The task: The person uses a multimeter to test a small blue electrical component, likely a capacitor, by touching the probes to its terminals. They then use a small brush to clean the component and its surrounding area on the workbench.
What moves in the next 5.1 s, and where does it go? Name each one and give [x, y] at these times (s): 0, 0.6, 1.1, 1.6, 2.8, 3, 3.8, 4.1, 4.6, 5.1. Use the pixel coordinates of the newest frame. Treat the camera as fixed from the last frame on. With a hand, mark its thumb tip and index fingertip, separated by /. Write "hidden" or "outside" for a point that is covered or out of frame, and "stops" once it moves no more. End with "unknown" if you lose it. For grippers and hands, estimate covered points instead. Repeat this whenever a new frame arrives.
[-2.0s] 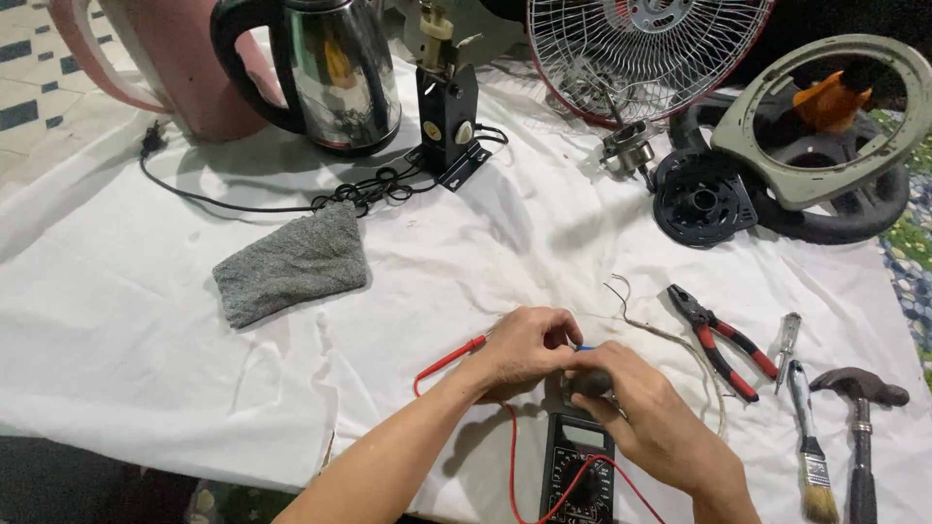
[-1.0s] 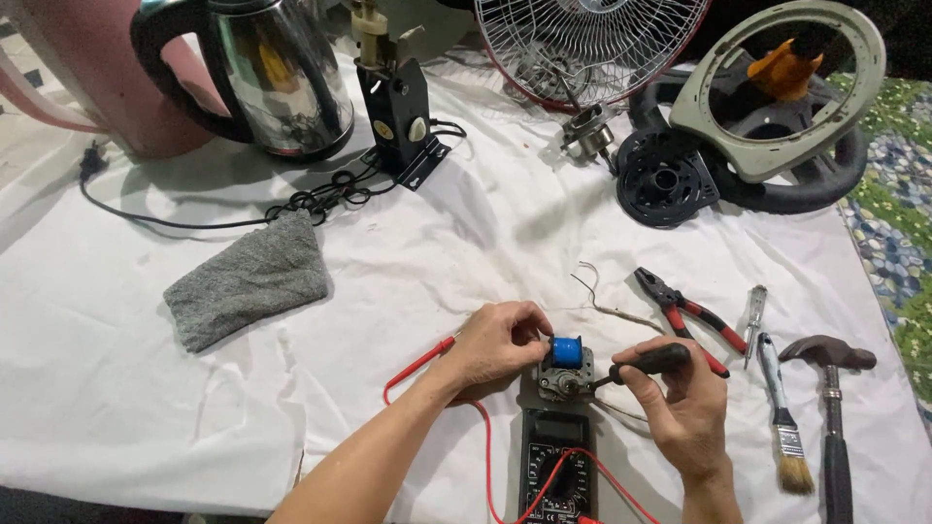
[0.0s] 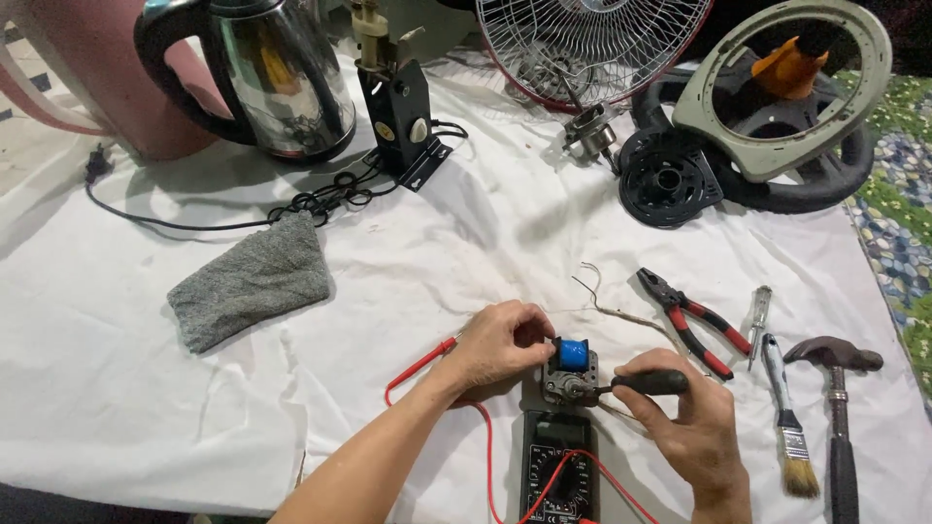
black-handled screwdriver: [642, 383] [640, 382] [639, 386] [630, 393] [644, 385] [685, 377] [576, 353] [576, 352] [553, 379] [567, 381]
small motor with blue coil: [571, 373] [570, 372] [571, 372] [570, 373] [567, 371] [567, 371] [553, 372] [552, 372] [548, 364] [552, 371]
right hand: [617, 390]/[628, 375] [600, 390]/[632, 380] [609, 397]/[623, 356] [606, 400]/[605, 375] [628, 386]/[605, 372] [669, 388]/[660, 362] [553, 367]/[560, 348] [555, 366]/[560, 345] [526, 392]/[548, 382] [558, 394]/[541, 341]

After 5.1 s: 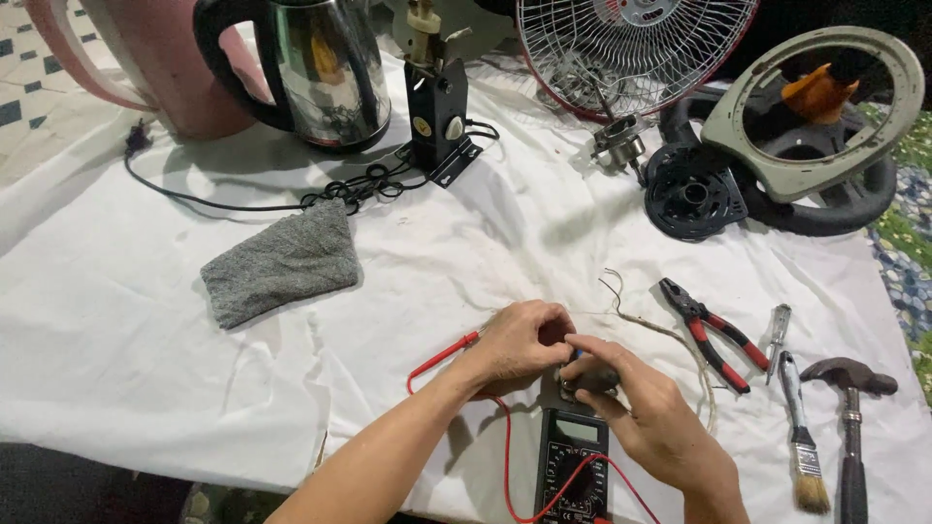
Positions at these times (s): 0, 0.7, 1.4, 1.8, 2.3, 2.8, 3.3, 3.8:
black-handled screwdriver: [594, 380] [671, 370] [652, 381] [663, 382] [659, 387] [659, 382] [660, 393] [678, 371]
right hand: [584, 393]/[571, 340] [653, 371]/[675, 356] [621, 390]/[639, 371] [628, 387]/[646, 376] [637, 399]/[644, 367] [619, 382]/[664, 384] [642, 405]/[642, 374] [646, 371]/[666, 356]

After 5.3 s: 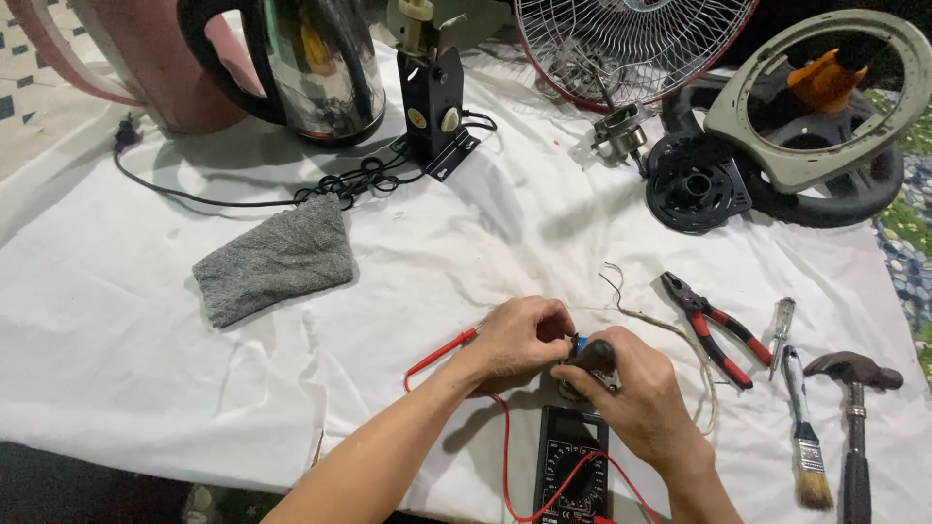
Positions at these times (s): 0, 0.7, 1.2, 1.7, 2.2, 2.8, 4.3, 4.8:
black-handled screwdriver: [594, 358] [590, 357] [718, 367] [670, 368] [664, 370] [648, 372] [642, 380] [680, 361]
left hand: [560, 345]/[567, 340] [563, 348]/[567, 342] [581, 359]/[582, 338] [577, 346]/[576, 333] stops
right hand: [559, 371]/[592, 365] [564, 374]/[582, 348] [696, 364]/[711, 348] [649, 368]/[659, 354] [641, 371]/[649, 356] [610, 373]/[647, 370] [624, 391]/[623, 350] [642, 374]/[662, 354]

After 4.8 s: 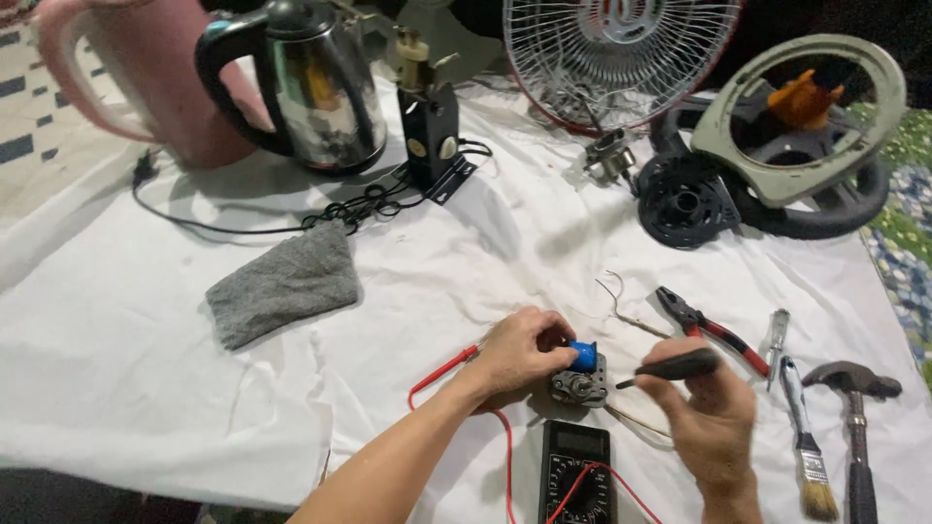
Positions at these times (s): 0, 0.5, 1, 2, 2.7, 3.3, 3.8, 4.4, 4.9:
black-handled screwdriver: [671, 368] [594, 351] [592, 355] [577, 375] [670, 364] [645, 370] stops
right hand: [636, 383]/[654, 363] [577, 366]/[583, 342] [578, 370]/[580, 346] [554, 385]/[557, 365] [642, 361]/[654, 351] [621, 368]/[633, 363] [614, 379]/[619, 368] stops

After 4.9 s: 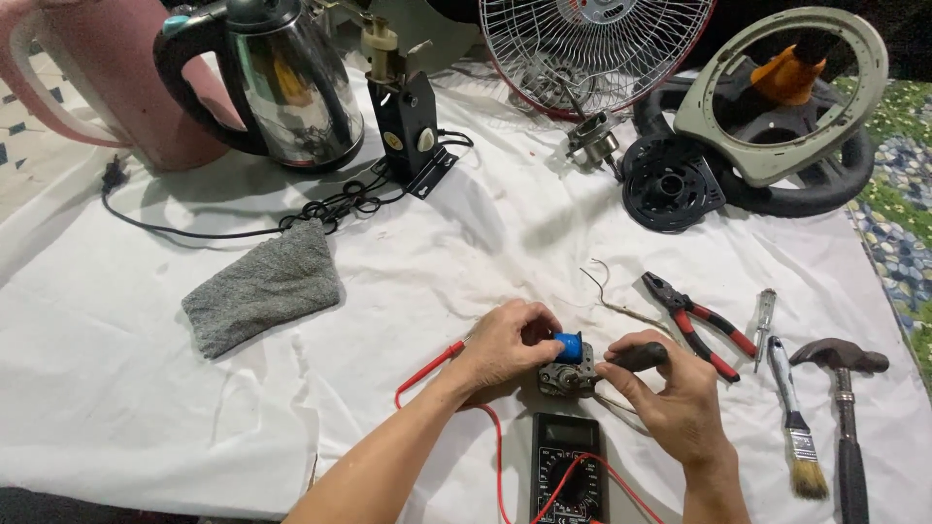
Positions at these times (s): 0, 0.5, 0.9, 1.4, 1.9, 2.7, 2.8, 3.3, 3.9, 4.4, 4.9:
black-handled screwdriver: [632, 360] [630, 376] [616, 371] [627, 378] [620, 376] [628, 381] [645, 370] [583, 344] [580, 345] [574, 356] [572, 356]
right hand: [601, 367]/[614, 355] [601, 388]/[594, 357] [580, 377]/[609, 373] [600, 392]/[599, 342] [590, 390]/[597, 371] [607, 394]/[597, 338] [621, 384]/[617, 329] [561, 356]/[566, 347] [557, 355]/[562, 346] [554, 367]/[548, 353] [556, 376]/[551, 332]

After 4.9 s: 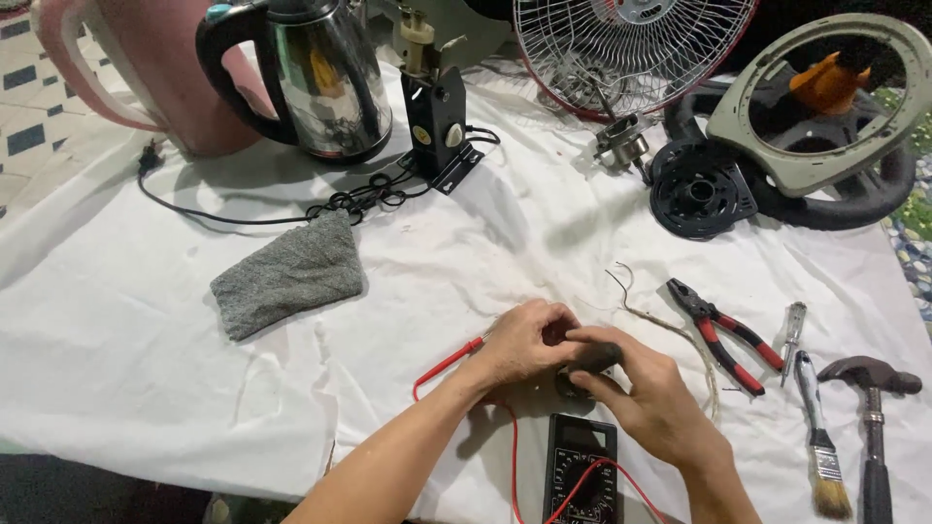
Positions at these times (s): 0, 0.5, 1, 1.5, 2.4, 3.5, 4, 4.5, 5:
black-handled screwdriver: [594, 360] [669, 358] [656, 357] [649, 366] [648, 381] [650, 383] [644, 378] [650, 379] [657, 363]
right hand: [576, 378]/[573, 334] [644, 365]/[658, 348] [634, 361]/[647, 351] [629, 377]/[630, 359] [627, 391]/[622, 372] [629, 398]/[620, 356] [612, 390]/[634, 376] [621, 392]/[626, 368] [627, 374]/[644, 347]

